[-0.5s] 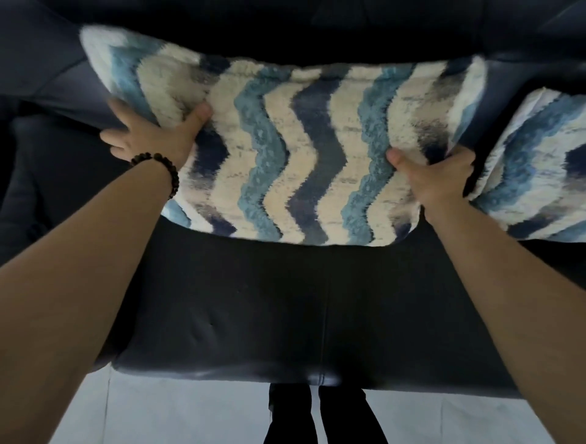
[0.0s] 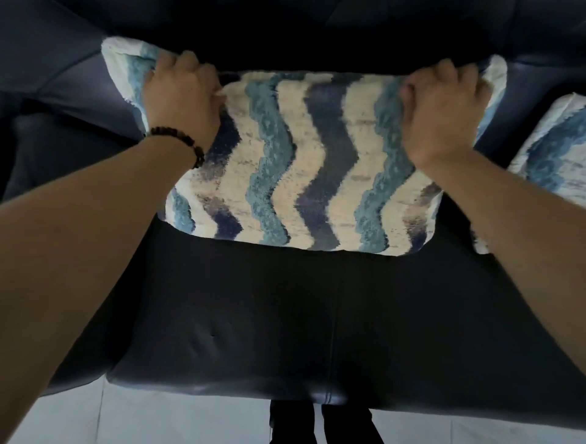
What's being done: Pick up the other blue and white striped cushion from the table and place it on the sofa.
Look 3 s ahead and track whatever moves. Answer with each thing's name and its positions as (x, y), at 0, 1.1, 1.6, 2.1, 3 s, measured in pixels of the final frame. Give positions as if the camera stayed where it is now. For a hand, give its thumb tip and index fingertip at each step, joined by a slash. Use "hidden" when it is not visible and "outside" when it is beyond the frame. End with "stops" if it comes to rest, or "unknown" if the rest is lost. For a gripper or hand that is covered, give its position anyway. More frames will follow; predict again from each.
blue and white striped cushion: (307, 157) (288, 130) (282, 117) (295, 123) (303, 138)
left hand: (214, 93)/(201, 81) (215, 181)/(192, 103) (235, 173)/(201, 77) (212, 173)/(186, 126) (237, 141)/(204, 113)
right hand: (413, 84)/(423, 76) (343, 192)/(360, 108) (326, 176)/(360, 81) (382, 139)/(442, 90) (353, 168)/(389, 120)

